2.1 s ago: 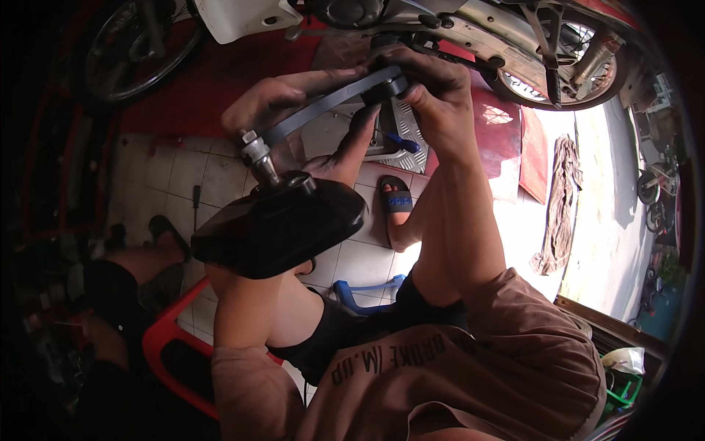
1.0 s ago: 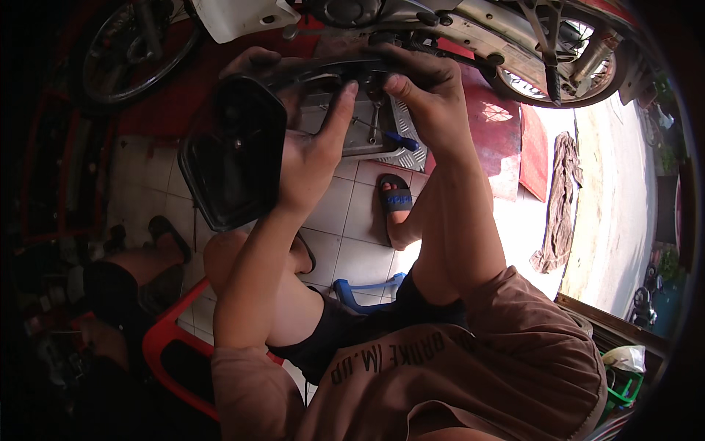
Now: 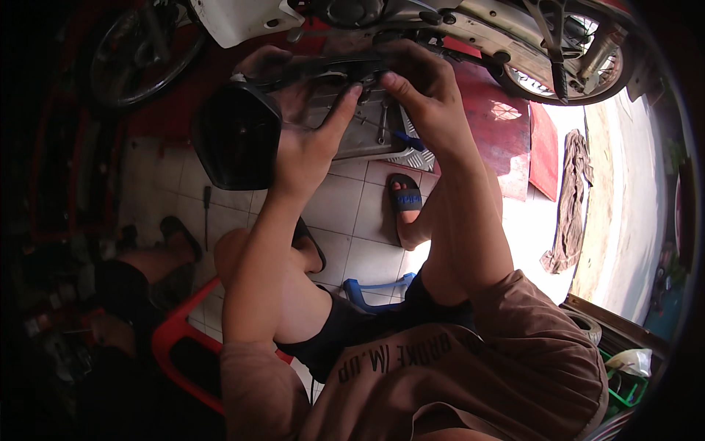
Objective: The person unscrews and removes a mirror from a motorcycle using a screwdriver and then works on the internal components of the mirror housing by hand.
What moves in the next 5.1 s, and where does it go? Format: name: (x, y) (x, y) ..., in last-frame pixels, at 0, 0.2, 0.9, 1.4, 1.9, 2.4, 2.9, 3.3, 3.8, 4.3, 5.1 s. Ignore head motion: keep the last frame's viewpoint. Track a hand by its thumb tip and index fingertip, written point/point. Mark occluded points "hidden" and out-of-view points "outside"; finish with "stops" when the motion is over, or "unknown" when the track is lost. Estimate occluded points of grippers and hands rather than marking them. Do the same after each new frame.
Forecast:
black motorcycle mirror with stem: (245, 127) (242, 131) (224, 119) (236, 105) (226, 103) (225, 103) (252, 84) (274, 76) (358, 29) (411, 21) (327, 25)
black mirror mount with threaded stud: (367, 86) (367, 85) (345, 105) (349, 107) (348, 105) (346, 108) (353, 113) (386, 110) (435, 76) (448, 78) (395, 88)
left hand: (352, 95)/(296, 53) (353, 101)/(292, 52) (325, 88)/(284, 57) (335, 92)/(300, 60) (330, 90)/(297, 52) (330, 77)/(305, 43) (342, 79)/(325, 47) (359, 76)/(351, 65) (347, 150)/(342, 137) (356, 125)/(350, 124) (210, 70)/(204, 65)
right hand: (378, 77)/(373, 52) (377, 82)/(375, 56) (353, 87)/(352, 72) (349, 92)/(353, 80) (349, 89)/(348, 74) (355, 77)/(342, 64) (366, 83)/(355, 80) (400, 82)/(387, 76) (457, 50)/(452, 57) (474, 51)/(454, 45) (413, 64)/(400, 64)

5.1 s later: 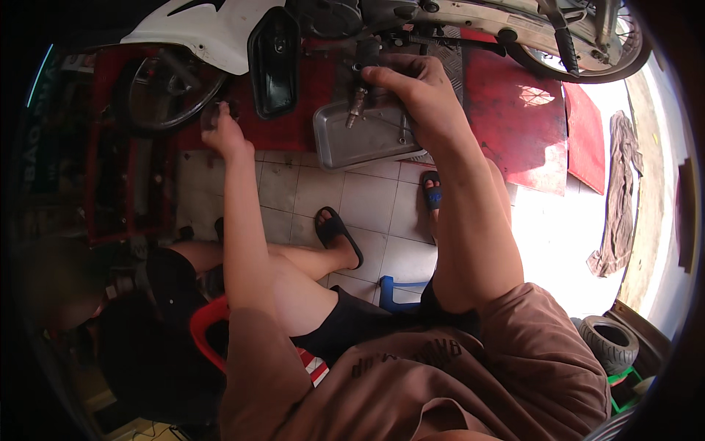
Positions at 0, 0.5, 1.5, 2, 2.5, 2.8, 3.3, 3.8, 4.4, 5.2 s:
black motorcycle mirror with stem: (278, 61) (243, 81) (247, 94) (242, 96) (240, 72) (225, 90) (262, 187) (276, 120) (281, 109) (311, 82)
black mirror mount with threaded stud: (358, 99) (325, 131) (322, 145) (317, 142) (297, 126) (302, 117) (311, 135) (319, 151) (330, 135) (335, 128)
small silver screw: hidden (269, 114) (296, 122) (310, 119) (302, 108) hidden hidden hidden hidden hidden
left hand: (224, 101)/(219, 97) (270, 120)/(262, 106) (286, 124)/(280, 114) (299, 127)/(298, 122) (303, 120)/(290, 108) (302, 127)/(291, 92) (296, 126)/(292, 98) (300, 121)/(293, 108) (314, 106)/(327, 105) (323, 122)/(328, 126)
right hand: (366, 73)/(364, 73) (328, 111)/(330, 97) (326, 126)/(329, 100) (321, 128)/(320, 104) (313, 118)/(320, 82) (311, 123)/(314, 86) (305, 136)/(309, 95) (309, 119)/(325, 110) (326, 106)/(344, 108) (329, 99)/(333, 90)

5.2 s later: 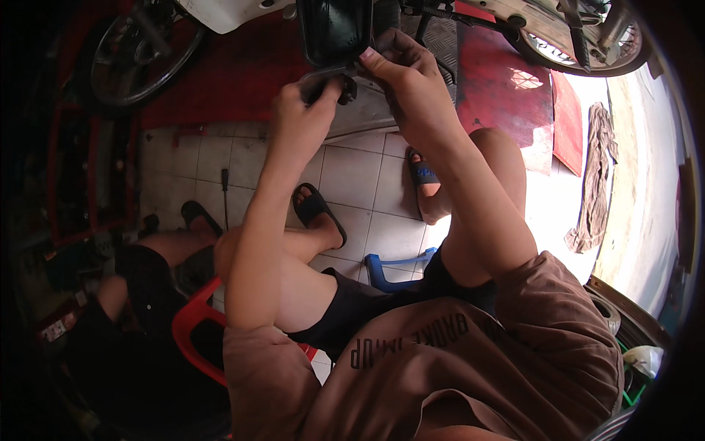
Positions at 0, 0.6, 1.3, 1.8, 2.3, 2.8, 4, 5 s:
black motorcycle mirror with stem: (336, 31) (346, 86) (293, 61) (289, 93) (273, 83) (246, 68) (226, 68) (178, 102)
black mirror mount with threaded stud: (345, 89) (377, 117) (345, 91) (353, 89) (353, 92) (341, 85) (324, 80) hidden
left hand: (335, 81)/(335, 87) (368, 108)/(375, 114) (321, 90)/(339, 80) (335, 86)/(350, 80) (336, 85)/(350, 81) (319, 87)/(334, 80) (322, 83)/(297, 49) (195, 76)/(198, 76)
right hand: (360, 51)/(358, 44) (382, 46)/(379, 45) (372, 57)/(370, 50) (366, 65)/(369, 58) (358, 62)/(357, 55) (356, 62)/(342, 63) (333, 83)/(342, 52) (354, 114)/(358, 111)

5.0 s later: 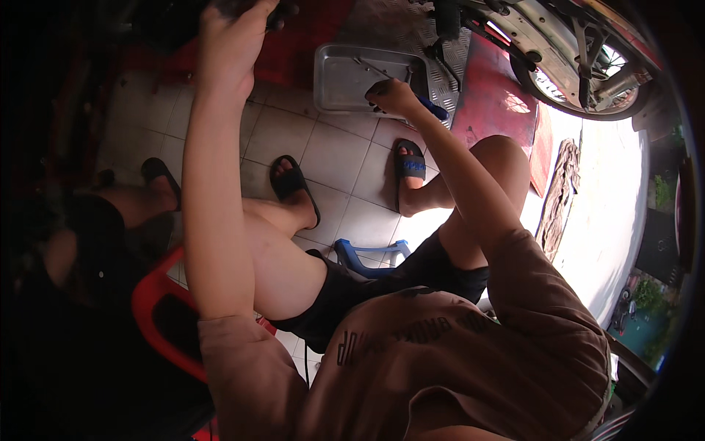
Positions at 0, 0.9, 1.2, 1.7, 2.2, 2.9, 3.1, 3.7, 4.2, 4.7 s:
black motorcycle mirror with stem: (237, 6) (181, 16) outside outside outside outside outside outside outside outside
black mirror mount with threaded stud: hidden (270, 12) (279, 13) (352, 2) outside outside outside outside (376, 5) (390, 1)
left hand: outside outside outside outside outside outside outside outside outside (393, 2)/outside
right hand: (369, 93)/(370, 92) (359, 62)/(362, 60) (347, 19)/(346, 12) outside outside outside outside (382, 7)/outside (384, 9)/outside (405, 12)/outside

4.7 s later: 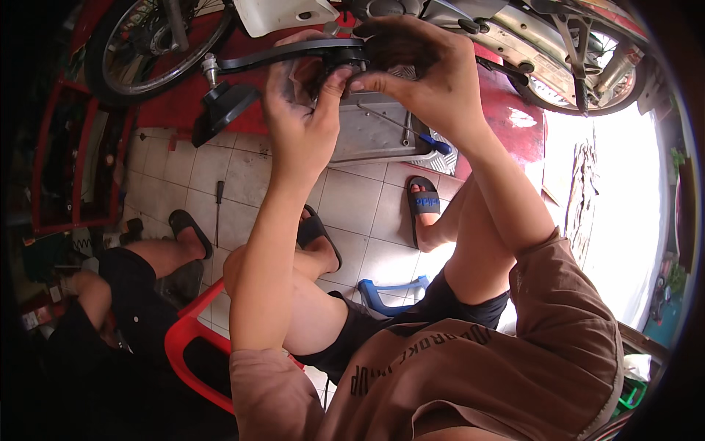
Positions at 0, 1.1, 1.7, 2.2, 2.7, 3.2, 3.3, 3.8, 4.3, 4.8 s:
black motorcycle mirror with stem: (231, 94) (267, 188) (362, 255) (275, 278) (242, 123) (261, 105) (265, 104) (267, 111) (260, 107) (253, 104)
black mirror mount with threaded stud: (344, 68) (349, 101) (372, 143) (370, 126) (370, 104) (376, 102) (377, 101) (372, 104) (362, 101) (360, 108)
left hand: (347, 68)/(322, 33) (360, 96)/(348, 72) (369, 138)/(394, 148) (370, 122)/(350, 96) (371, 102)/(358, 78) (372, 100)/(368, 89) (371, 99)/(370, 90) (382, 109)/(374, 81) (373, 96)/(369, 93) (364, 91)/(356, 85)
right hand: (359, 77)/(368, 32) (379, 109)/(373, 66) (388, 123)/(384, 88) (393, 125)/(387, 88) (390, 104)/(390, 80) (395, 97)/(398, 88) (398, 99)/(398, 89) (402, 101)/(404, 83) (389, 94)/(394, 94) (355, 117)/(342, 131)

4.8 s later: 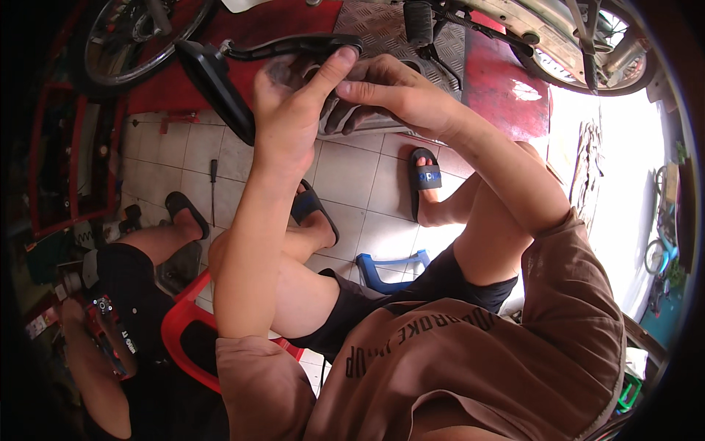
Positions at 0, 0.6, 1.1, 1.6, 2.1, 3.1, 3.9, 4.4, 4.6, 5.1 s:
black motorcycle mirror with stem: (224, 79) (219, 76) (249, 67) (289, 52) (335, 58) (389, 102) (473, 105) (500, 101) (501, 95) (424, 89)
black mirror mount with threaded stud: (344, 75) (348, 79) (352, 97) (357, 113) (351, 110) (364, 61) (492, 39) (506, 52) (508, 47) (409, 52)
left hand: (346, 55)/(338, 50) (344, 57)/(335, 47) (360, 70)/(354, 70) (344, 85)/(351, 84) (340, 84)/(361, 88) (348, 62)/(347, 66) (351, 110)/(339, 105) (357, 89)/(346, 86) (349, 91)/(341, 86) (372, 73)/(369, 60)
right hand: (337, 85)/(326, 101) (365, 56)/(358, 39) (369, 73)/(363, 54) (376, 98)/(358, 65) (392, 98)/(364, 81) (379, 66)/(365, 49) (508, 39)/(495, 26) (523, 52)/(514, 46) (523, 48)/(514, 40) (433, 44)/(431, 37)

